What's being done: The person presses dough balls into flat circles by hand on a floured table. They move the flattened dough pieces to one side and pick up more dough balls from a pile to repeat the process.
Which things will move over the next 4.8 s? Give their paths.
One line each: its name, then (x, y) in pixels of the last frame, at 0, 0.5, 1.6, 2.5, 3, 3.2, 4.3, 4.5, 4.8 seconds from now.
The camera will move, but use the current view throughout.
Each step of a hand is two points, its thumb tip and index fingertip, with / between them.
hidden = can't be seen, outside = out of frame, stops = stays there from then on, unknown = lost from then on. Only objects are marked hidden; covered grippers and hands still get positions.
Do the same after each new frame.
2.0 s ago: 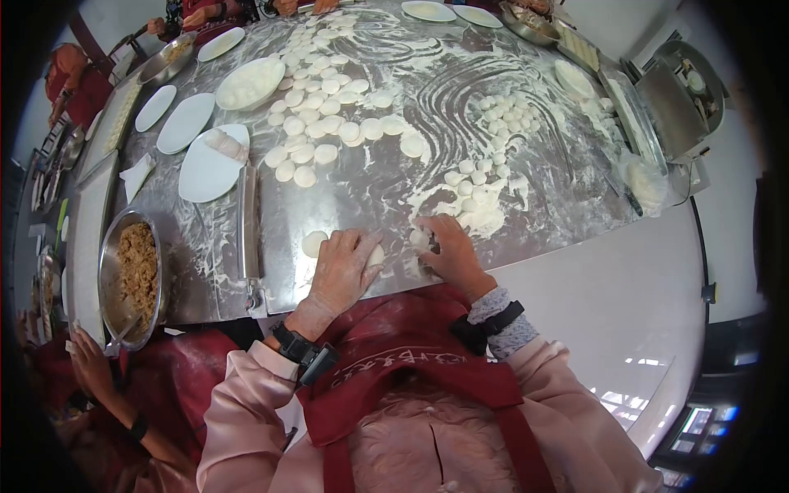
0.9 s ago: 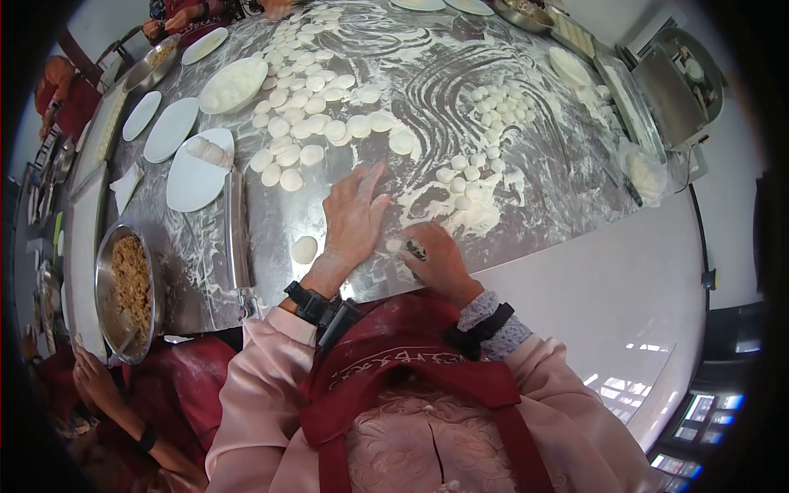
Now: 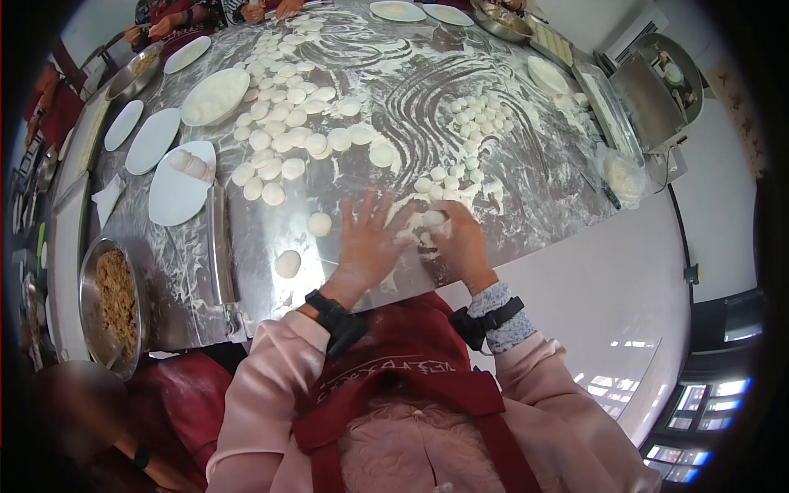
white dough piece: (308, 270) (271, 275) stops
white dough piece: (433, 219) hidden (296, 271) stops
white dough piece: hidden hidden (441, 187) (367, 237) (327, 265) stops
white dough piece: hidden hidden hidden hidden (448, 196) (444, 199) (399, 244) (391, 253) (391, 253)
left hand: (410, 241)/(416, 207) (401, 223)/(401, 183) (418, 228)/(413, 186) (401, 221)/(390, 179) (426, 224)/(426, 186) (412, 228)/(410, 193) (431, 236)/(440, 201) (326, 298)/(332, 282) (296, 447)/(289, 437)
right hand: (432, 230)/(435, 209) (391, 258)/(385, 233) (436, 196)/(437, 178) (394, 255)/(394, 235) (451, 205)/(454, 186) (441, 211)/(444, 191) (470, 224)/(473, 209) (468, 227)/(470, 211) (464, 229)/(464, 213)

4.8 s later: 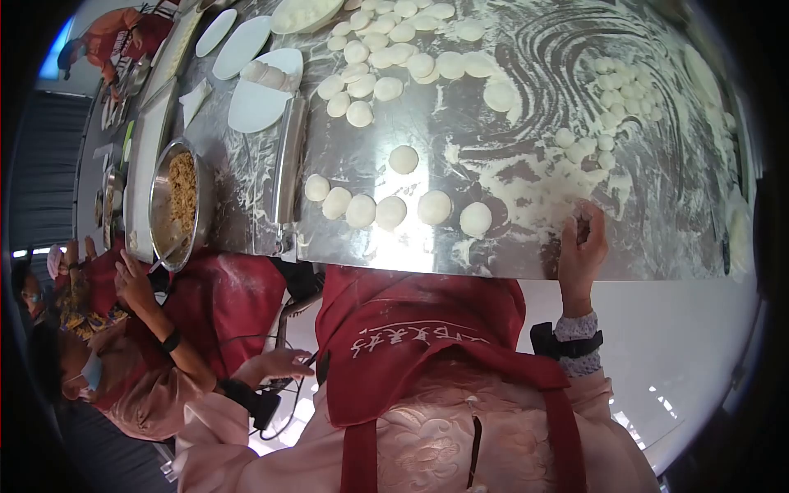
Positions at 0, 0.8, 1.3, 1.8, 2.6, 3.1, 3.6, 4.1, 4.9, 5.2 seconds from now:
white dough piece: hidden hidden hidden hidden (461, 215) (419, 222) (379, 229) (344, 235) stops
white dough piece: hidden hidden hidden hidden hidden (525, 196) (473, 212) hidden hidden (369, 219)
white dough piece: hidden hidden hidden hidden hidden hidden hidden (598, 182) (473, 224) (456, 220)
left hand: (312, 370)/(313, 356) (147, 277)/(144, 272) (261, 379)/(263, 373) (445, 291)/(484, 277) (428, 211)/(443, 184) (513, 198)/(525, 148) (464, 187)/(465, 143) (528, 194)/(538, 146) (485, 177)/(496, 132) (534, 193)/(552, 154)
right hand: (570, 222)/(578, 203) (565, 228)/(571, 210) (570, 225)/(578, 203) (568, 226)/(577, 204) (475, 199)/(482, 175) (528, 207)/(542, 173) (487, 210)/(496, 184) (578, 182)/(585, 156) (475, 211)/(479, 193) (608, 184)/(624, 168)

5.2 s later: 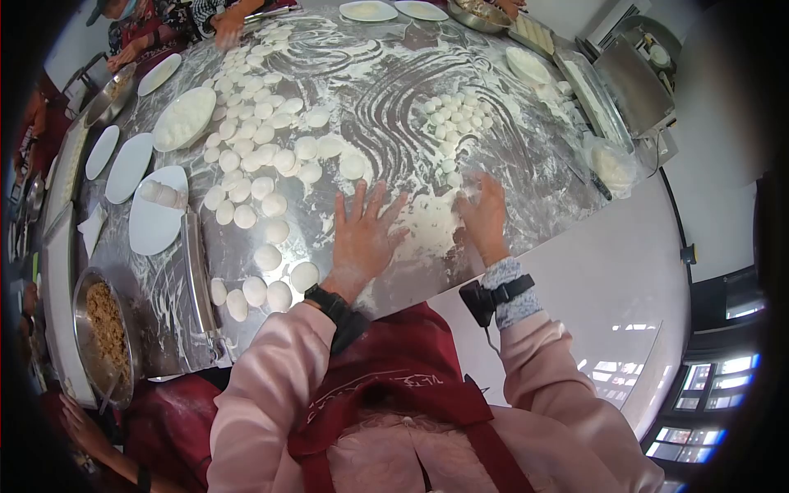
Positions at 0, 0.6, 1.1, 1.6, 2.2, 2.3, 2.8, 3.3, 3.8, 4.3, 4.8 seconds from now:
white dough piece: (350, 267) (323, 272) (301, 277) (301, 277) (301, 277) (301, 277) (301, 277) hidden hidden hidden hidden
white dough piece: hidden (365, 268) hidden hidden (319, 273) (319, 273) hidden hidden hidden hidden hidden
white dough piece: hidden (446, 170) (446, 170) (442, 171) (380, 270) hidden hidden hidden hidden hidden hidden
pile of dough balls: (457, 116) (457, 116) (457, 116) (457, 116) (457, 116) (457, 116) (457, 116) (454, 117) (431, 119) (415, 192) (447, 218)
left hand: (404, 230)/(406, 194) (356, 239)/(352, 205) (413, 229)/(415, 188) (424, 222)/(422, 188) (386, 221)/(377, 181) (413, 227)/(409, 186) (387, 226)/(385, 190) (377, 214)/(370, 177) (376, 211)/(372, 173) (375, 215)/(370, 182) (374, 237)/(372, 209)
right hand: (460, 196)/(468, 177) (371, 270)/(375, 252) (437, 227)/(444, 214) (441, 181)/(445, 164) (391, 266)/(396, 249) (423, 247)/(425, 239) (429, 219)/(431, 207) (484, 100)/(493, 98) (419, 126)/(411, 106) (404, 207)/(396, 180) (417, 220)/(422, 202)

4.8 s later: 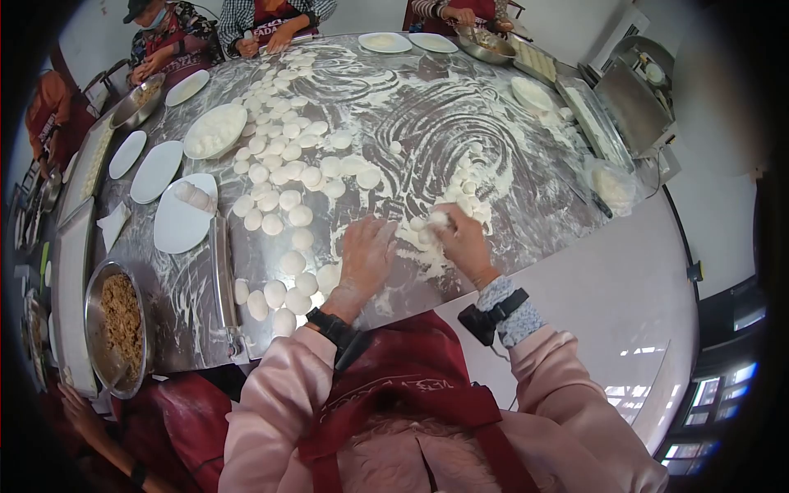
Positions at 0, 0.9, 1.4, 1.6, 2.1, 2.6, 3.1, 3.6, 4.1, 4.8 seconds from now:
white dough piece: (438, 219) (370, 263) (332, 269) (316, 272) (316, 272) (316, 272) (316, 272) hidden hidden hidden
white dough piece: hidden (408, 261) (418, 273) (423, 271) (417, 272) (388, 279) hidden hidden hidden hidden
white dough piece: hidden hidden hidden hidden hidden hidden (430, 239) (381, 271) stops
left hand: (392, 247)/(391, 221) (378, 268)/(375, 251) (375, 262)/(371, 238) (398, 231)/(388, 192) (406, 253)/(406, 220) (391, 233)/(386, 194) (425, 255)/(421, 218) (373, 244)/(368, 212) (375, 201)/(366, 168) (348, 176)/(352, 159)
right hand: (432, 231)/(436, 215) (408, 261)/(409, 253) (415, 282)/(419, 264) (421, 279)/(427, 260) (416, 283)/(424, 263) (396, 283)/(398, 263) (430, 245)/(431, 225) (390, 280)/(389, 263) (408, 271)/(405, 253) (395, 283)/(388, 263)

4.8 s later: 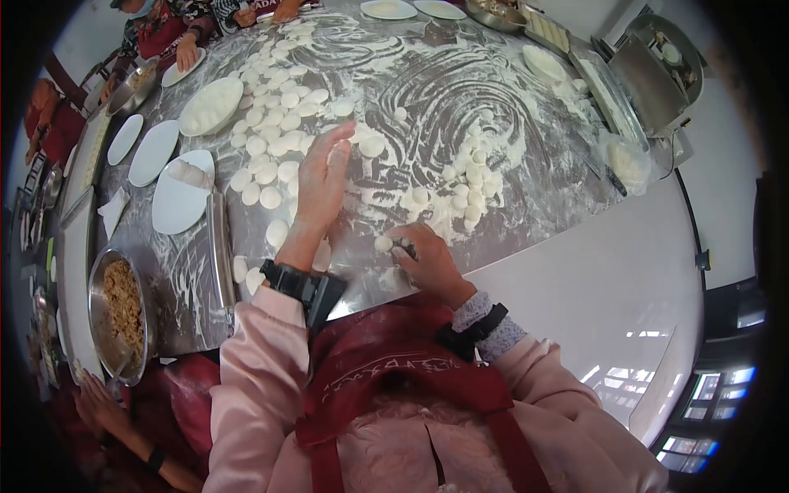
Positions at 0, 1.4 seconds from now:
white dough piece: (383, 244) (349, 248)
left hand: (346, 144)/(350, 125) (432, 211)/(428, 170)
right hand: (400, 258)/(392, 236) (452, 216)/(456, 193)

